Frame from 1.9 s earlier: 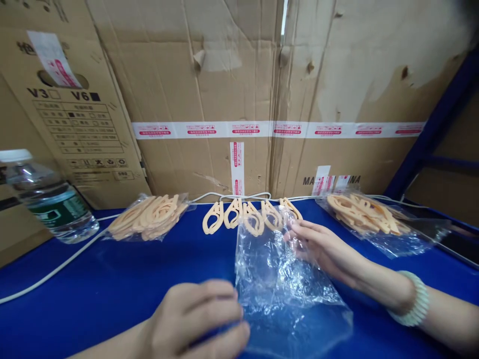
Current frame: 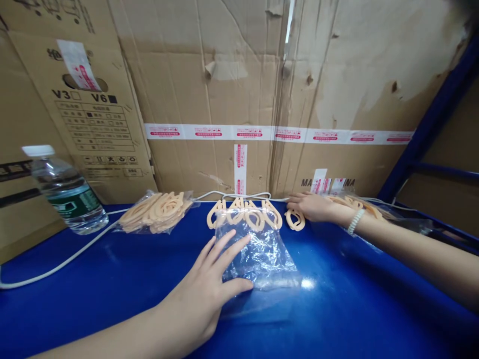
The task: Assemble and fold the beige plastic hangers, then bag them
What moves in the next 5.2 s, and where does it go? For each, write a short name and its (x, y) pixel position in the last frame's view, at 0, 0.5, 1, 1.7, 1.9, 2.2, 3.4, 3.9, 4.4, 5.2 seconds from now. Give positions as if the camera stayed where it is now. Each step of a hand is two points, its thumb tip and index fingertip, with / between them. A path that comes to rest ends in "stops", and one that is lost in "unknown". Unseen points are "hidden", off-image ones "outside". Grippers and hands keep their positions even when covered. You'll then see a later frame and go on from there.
clear plastic bag: (258, 259) (263, 277) (263, 280) (253, 279) (256, 280) (253, 284) (287, 334) (287, 341) (276, 325) (257, 306)
folded beige plastic hanger: (310, 228) (323, 239) outside (279, 267) (279, 265) (276, 259) (274, 280) stops
folded beige plastic hanger: (271, 214) (271, 214) (271, 214) (271, 214) (271, 214) (271, 214) (297, 223) (291, 255) (272, 353) (234, 281)
left hand: (218, 293)/(253, 287) (221, 316)/(257, 314) (230, 324)/(257, 319) (230, 326)/(255, 319) (232, 325)/(259, 315) (233, 324)/(258, 304) outside/(264, 343) outside outside/(258, 339) outside/(245, 318)

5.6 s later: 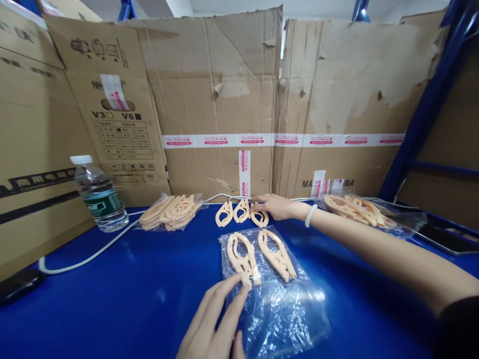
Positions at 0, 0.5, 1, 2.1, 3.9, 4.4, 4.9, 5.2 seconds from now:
clear plastic bag: (265, 283) (269, 289) (267, 285) (269, 290) (271, 284) (268, 290) (263, 281) (260, 293)
folded beige plastic hanger: (259, 214) (298, 222) (287, 308) (272, 252) stops
folded beige plastic hanger: (242, 211) (242, 211) (242, 211) (245, 213) (237, 259) stops
folded beige plastic hanger: (225, 213) (225, 213) (225, 213) (225, 213) (224, 216) (261, 214) (271, 295) (255, 254)
right hand: (267, 211)/(250, 210) (311, 218)/(309, 225) (309, 348)/(294, 351) (257, 209)/(245, 211) (233, 212)/(217, 210) (274, 212)/(265, 210) outside (268, 287)/(271, 286)

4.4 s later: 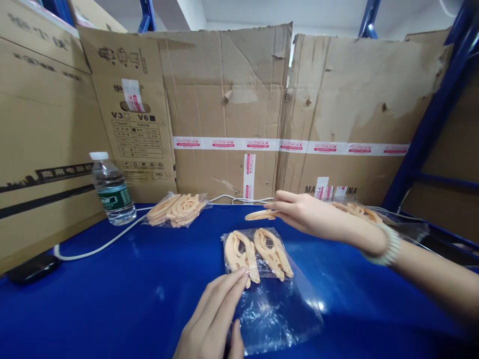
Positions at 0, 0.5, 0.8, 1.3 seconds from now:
folded beige plastic hanger: (263, 214) (271, 290) (256, 252) (259, 254)
left hand: (229, 314)/(248, 278) (230, 311)/(246, 272) (233, 311)/(248, 274) (225, 308)/(238, 309)
right hand: (277, 213)/(268, 212) (280, 352)/(284, 352) (269, 284)/(271, 284) (309, 296)/(305, 295)

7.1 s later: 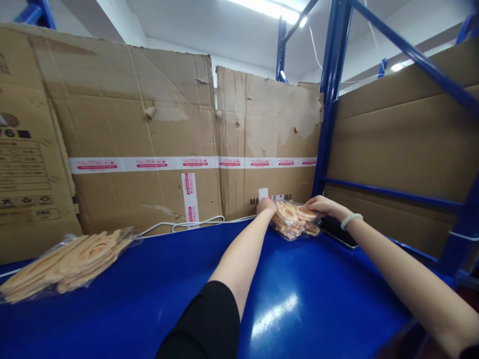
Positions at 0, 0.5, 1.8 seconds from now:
left hand: (276, 203)/(270, 202) (254, 222)/(251, 219) (43, 265)/(35, 267)
right hand: (299, 210)/(305, 214) (281, 195)/(277, 196) (92, 252)/(97, 254)

